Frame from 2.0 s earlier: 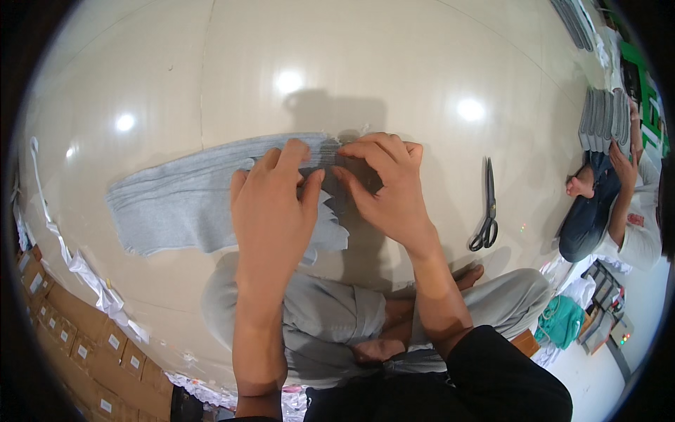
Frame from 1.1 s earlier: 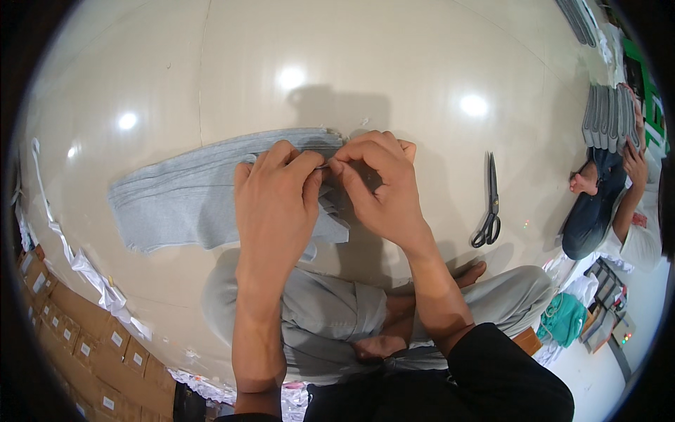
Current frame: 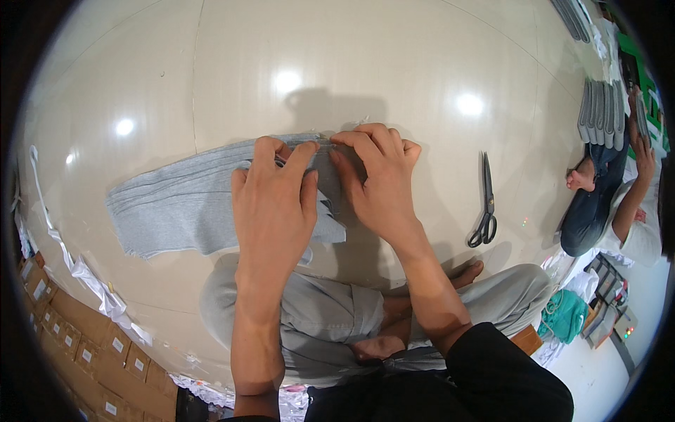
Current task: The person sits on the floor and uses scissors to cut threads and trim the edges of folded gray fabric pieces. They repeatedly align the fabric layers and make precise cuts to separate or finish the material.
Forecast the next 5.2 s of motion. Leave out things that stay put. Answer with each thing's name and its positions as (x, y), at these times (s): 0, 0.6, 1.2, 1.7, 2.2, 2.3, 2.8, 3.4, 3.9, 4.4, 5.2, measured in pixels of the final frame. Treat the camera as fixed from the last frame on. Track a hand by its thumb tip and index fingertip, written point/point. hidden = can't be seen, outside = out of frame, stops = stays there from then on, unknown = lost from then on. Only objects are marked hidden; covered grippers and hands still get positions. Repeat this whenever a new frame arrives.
left hand: (311, 176)/(310, 151) (311, 177)/(309, 165) (319, 188)/(310, 181) (311, 172)/(306, 165) (308, 170)/(310, 165) (310, 171)/(312, 165) (311, 188)/(308, 186) (313, 197)/(307, 180) (308, 194)/(305, 186) (313, 187)/(301, 191) (317, 184)/(310, 180)
right hand: (341, 158)/(339, 144) (347, 163)/(343, 158) (352, 145)/(353, 127) (338, 161)/(337, 151) (330, 173)/(331, 162) (330, 172)/(333, 166) (361, 138)/(367, 137) (337, 175)/(336, 164) (343, 153)/(348, 152) (340, 169)/(337, 154) (351, 145)/(355, 140)

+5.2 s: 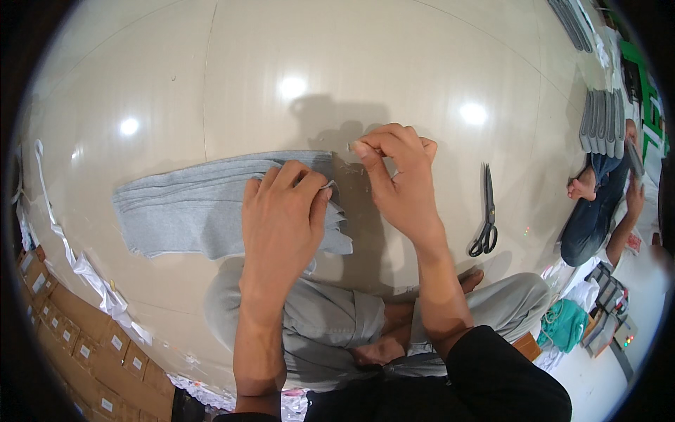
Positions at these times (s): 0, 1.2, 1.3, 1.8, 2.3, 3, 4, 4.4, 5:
stack of gray fabric strips: (224, 204) (223, 205) (224, 205) (223, 206) (224, 205) (220, 204) (216, 209) (223, 204) (215, 219)
left hand: (324, 191)/(318, 188) (313, 177)/(310, 178) (313, 178)/(310, 177) (313, 180)/(311, 179) (313, 182)/(311, 181) (306, 205)/(302, 203) (315, 176)/(312, 174) (316, 174)/(311, 173) (305, 165)/(302, 159)
right hand: (358, 154)/(362, 150) (362, 147)/(365, 148) (355, 155)/(358, 153) (345, 157)/(349, 155) (336, 171)/(337, 166) (359, 156)/(359, 144) (362, 144)/(363, 142) (341, 162)/(341, 159) (361, 200)/(357, 179)

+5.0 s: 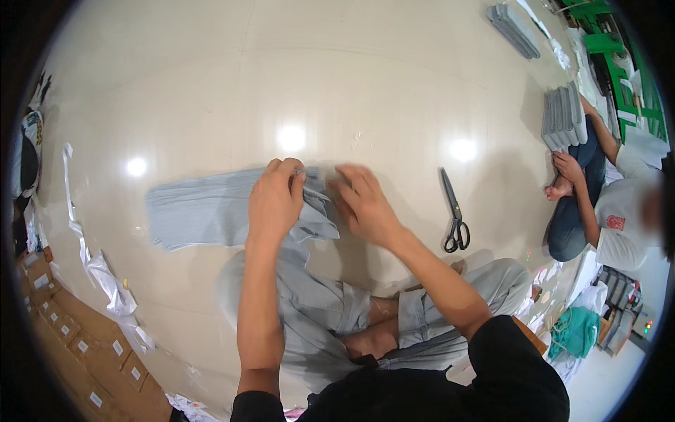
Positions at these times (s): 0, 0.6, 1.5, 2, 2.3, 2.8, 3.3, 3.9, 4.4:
stack of gray fabric strips: (234, 208) (238, 202) (197, 245) (196, 241) (207, 220) (201, 226) (189, 251) (215, 237) (215, 237)
gray fabric strip: hidden hidden hidden hidden hidden hidden (167, 323) (303, 413) (477, 300)
left hand: (299, 173)/(297, 169) (191, 179)/(187, 171) (180, 308)/(172, 308) (168, 275)/(160, 280) (168, 273)/(162, 278) (163, 282)/(161, 284) (147, 307)/(147, 307) (119, 307)/(112, 300) (212, 298)/(191, 282)
right hand: (342, 202)/(338, 185) (316, 212)/(341, 186) (395, 231)/(397, 223) (237, 228)/(242, 216) (312, 149)/(317, 142) (333, 207)/(333, 186) (225, 223)/(234, 204) (340, 233)/(340, 222) (482, 235)/(477, 232)

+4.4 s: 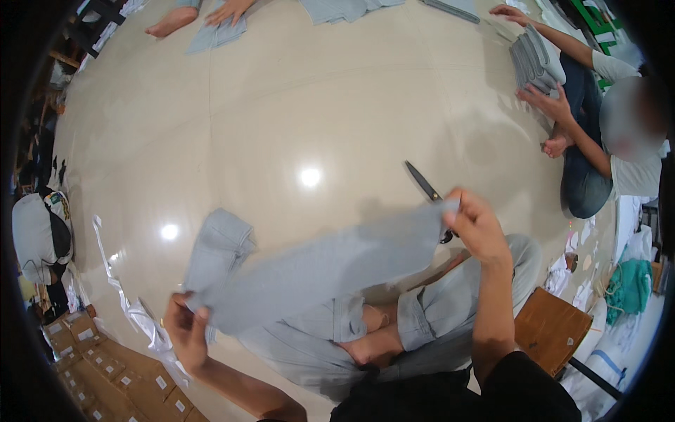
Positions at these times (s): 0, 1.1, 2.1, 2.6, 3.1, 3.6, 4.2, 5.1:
gray fabric strip: (327, 269) (294, 171) (276, 219) (276, 219) hidden hidden hidden hidden
gray fabric strip: hidden hidden (202, 288) (234, 227) (300, 168) (310, 162) (312, 158) (341, 183)
left hand: (202, 306)/(190, 297) (191, 207)/(188, 214) (197, 275)/(179, 266) (227, 282)/(209, 257) (239, 194)/(232, 191) (239, 182)/(227, 186) (244, 186)/(224, 182) (262, 199)/(250, 202)
right hand: (443, 214)/(440, 212) (394, 125)/(401, 114) (213, 238)/(212, 229) (265, 158)/(275, 151) (387, 131)/(392, 130) (392, 134)/(397, 128) (445, 166)/(461, 152) (414, 159)/(421, 155)

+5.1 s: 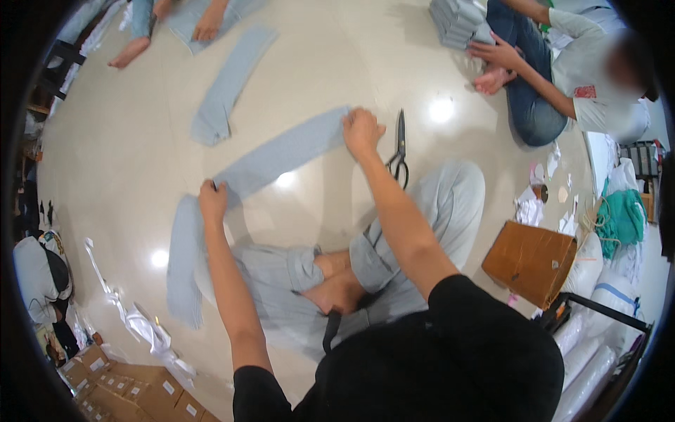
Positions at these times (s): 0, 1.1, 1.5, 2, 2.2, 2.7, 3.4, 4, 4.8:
gray fabric strip: hidden hidden (180, 266) (149, 296) (129, 320) (113, 267) (279, 152) stops
left hand: (223, 184)/(214, 189) (156, 244)/(156, 246) (189, 311)/(182, 318) (180, 269)/(152, 265) (177, 299)/(166, 280) (195, 296)/(190, 285) (224, 176)/(213, 178) (225, 183)/(219, 187) (219, 176)/(217, 184)
right hand: (346, 121)/(352, 116) (302, 130)/(303, 123) (203, 205)/(208, 192) (168, 258)/(167, 252) (125, 292)/(122, 282) (81, 145)/(88, 123) (350, 115)/(355, 117) (358, 114)/(362, 116) (360, 114)/(363, 115)

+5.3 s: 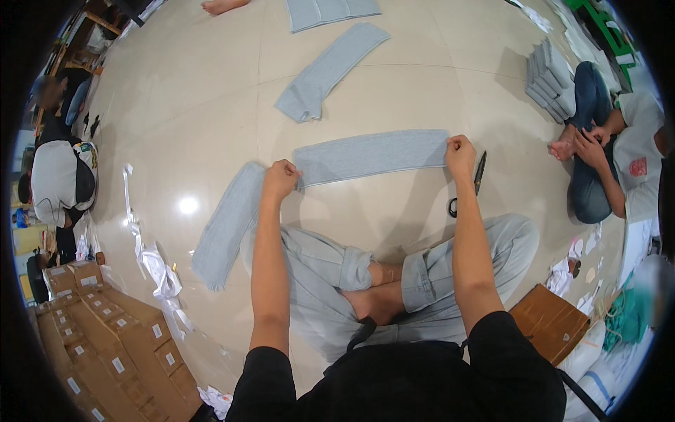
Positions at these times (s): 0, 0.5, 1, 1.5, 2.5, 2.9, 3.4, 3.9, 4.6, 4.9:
gray fabric strip: (371, 154) (353, 161) (353, 161) (353, 161) hidden hidden hidden hidden hidden hidden
gray fabric strip: hidden hidden (228, 224) (219, 215) (373, 151) stops
left hand: (303, 173)/(293, 174) (231, 207)/(228, 210) (221, 248)/(208, 247) (228, 232)/(220, 231) (309, 147)/(296, 141) (302, 163)/(294, 164) (304, 160)/(298, 162) (309, 173)/(296, 170) (221, 235)/(213, 232) (224, 239)/(213, 231)
right hand: (451, 141)/(452, 142) (381, 133)/(382, 134) (268, 169)/(273, 162) (222, 175)/(224, 168) (445, 145)/(447, 142) (445, 139)/(449, 142) (453, 141)/(454, 145) (450, 138)/(456, 135) (271, 176)/(277, 169) (263, 178)/(270, 170)

